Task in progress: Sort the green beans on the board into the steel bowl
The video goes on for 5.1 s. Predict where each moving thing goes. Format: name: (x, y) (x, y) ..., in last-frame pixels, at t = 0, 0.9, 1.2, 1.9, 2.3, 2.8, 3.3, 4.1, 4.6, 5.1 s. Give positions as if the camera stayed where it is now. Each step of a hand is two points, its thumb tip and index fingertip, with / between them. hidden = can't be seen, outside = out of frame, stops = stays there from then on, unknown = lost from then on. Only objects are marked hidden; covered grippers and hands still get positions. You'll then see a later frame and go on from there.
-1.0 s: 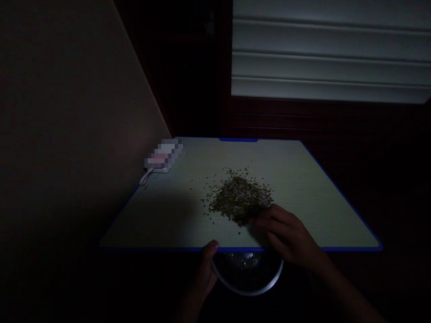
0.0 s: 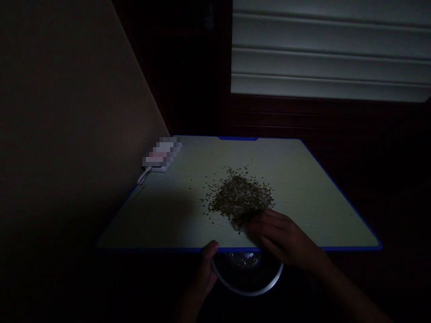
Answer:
clear plastic protractor: (245, 226) (247, 236) (248, 237) (272, 195) (270, 186) (293, 205) (295, 205) (280, 223) (288, 207) (298, 227)
left hand: (219, 242)/(224, 244) (218, 244)/(220, 249) (218, 243)/(222, 249) (218, 244)/(221, 248) (218, 244)/(222, 249) (217, 243)/(220, 248) stops
right hand: (258, 238)/(243, 230) (264, 247)/(247, 245) (265, 247)/(248, 243) (287, 200)/(277, 190) (279, 191)/(276, 189) (292, 201)/(295, 203) (294, 200)/(297, 203) (278, 219)/(279, 222) (289, 200)/(292, 206) (294, 219)/(297, 222)

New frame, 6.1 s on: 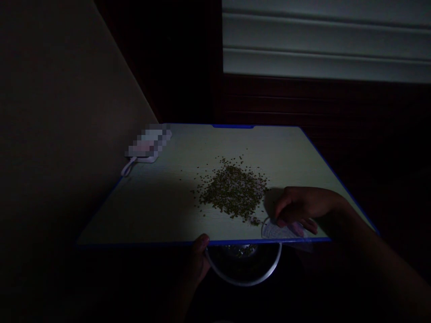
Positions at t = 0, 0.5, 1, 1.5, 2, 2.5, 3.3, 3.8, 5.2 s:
clear plastic protractor: (287, 231) (288, 213) (287, 224) (284, 229) (286, 221) (285, 221) (284, 223) (281, 229) (285, 224)
right hand: (284, 225)/(283, 231) (285, 206)/(288, 213) (286, 216)/(283, 221) (287, 225)/(280, 229) (284, 213)/(282, 218) (283, 215)/(281, 219) (284, 218)/(281, 223) (280, 224)/(274, 228) (283, 219)/(281, 224)

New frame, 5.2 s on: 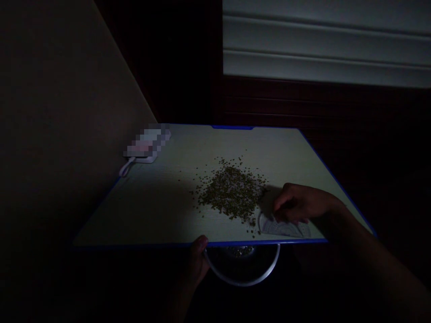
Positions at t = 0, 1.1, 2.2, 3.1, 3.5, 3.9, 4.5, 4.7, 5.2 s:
clear plastic protractor: (284, 225) (280, 227) (279, 223) (278, 230) (277, 225) (276, 229) (276, 228) (275, 226) (271, 229)
right hand: (282, 220)/(280, 225) (276, 223)/(276, 227) (274, 219)/(272, 222) (272, 225)/(271, 229) (272, 217)/(269, 222) (272, 224)/(269, 229) (271, 221)/(268, 226) (270, 219)/(268, 224) (267, 222)/(265, 228)

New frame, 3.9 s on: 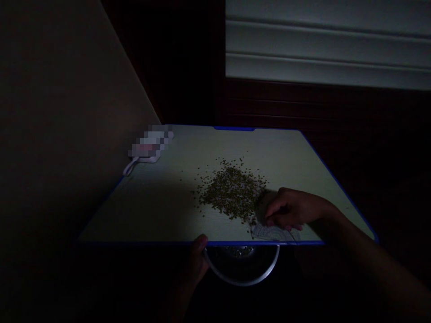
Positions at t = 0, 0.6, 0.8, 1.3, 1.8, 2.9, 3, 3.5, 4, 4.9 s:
clear plastic protractor: (275, 231) (276, 229) (275, 227) (271, 230) (271, 232) (266, 226) (266, 226) (260, 230) (261, 232) (280, 219)
right hand: (271, 225)/(269, 230) (271, 222)/(268, 227) (270, 220)/(268, 225) (267, 223)/(265, 229) (266, 226)/(269, 233) (259, 215)/(268, 221) (258, 216)/(267, 222) (253, 224)/(263, 230) (254, 227)/(257, 232) (275, 213)/(279, 219)

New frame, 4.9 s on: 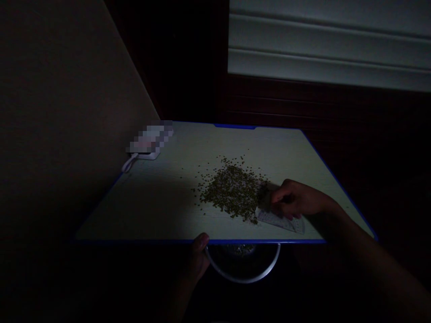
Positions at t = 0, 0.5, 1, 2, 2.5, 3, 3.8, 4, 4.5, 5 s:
clear plastic protractor: (281, 218) (279, 224) (282, 225) (280, 230) (279, 227) (279, 229) (271, 229) stops
right hand: (276, 212)/(280, 217) (271, 219)/(280, 225) (277, 221)/(284, 226) (273, 227)/(285, 232) (270, 224)/(282, 229) (270, 228)/(282, 233) (264, 224)/(269, 230) stops

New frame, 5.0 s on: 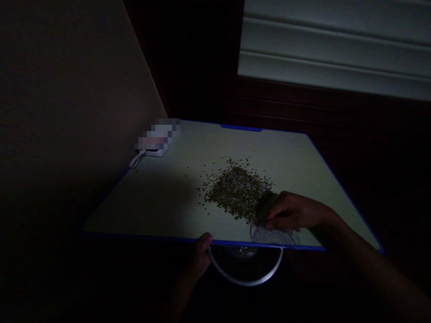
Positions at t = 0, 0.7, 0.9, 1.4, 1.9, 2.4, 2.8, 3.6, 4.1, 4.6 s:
clear plastic protractor: (275, 233) (282, 226) (281, 227) (279, 233) (279, 234) (283, 217) (280, 225) (284, 225) (283, 229) (287, 232)
right hand: (268, 230)/(274, 236) (276, 222)/(281, 227) (275, 223)/(279, 228) (272, 230)/(278, 232) (273, 230)/(281, 232) (280, 213)/(285, 218) (274, 221)/(280, 225) (280, 221)/(285, 225) (276, 225)/(283, 229) (281, 228)/(288, 232)

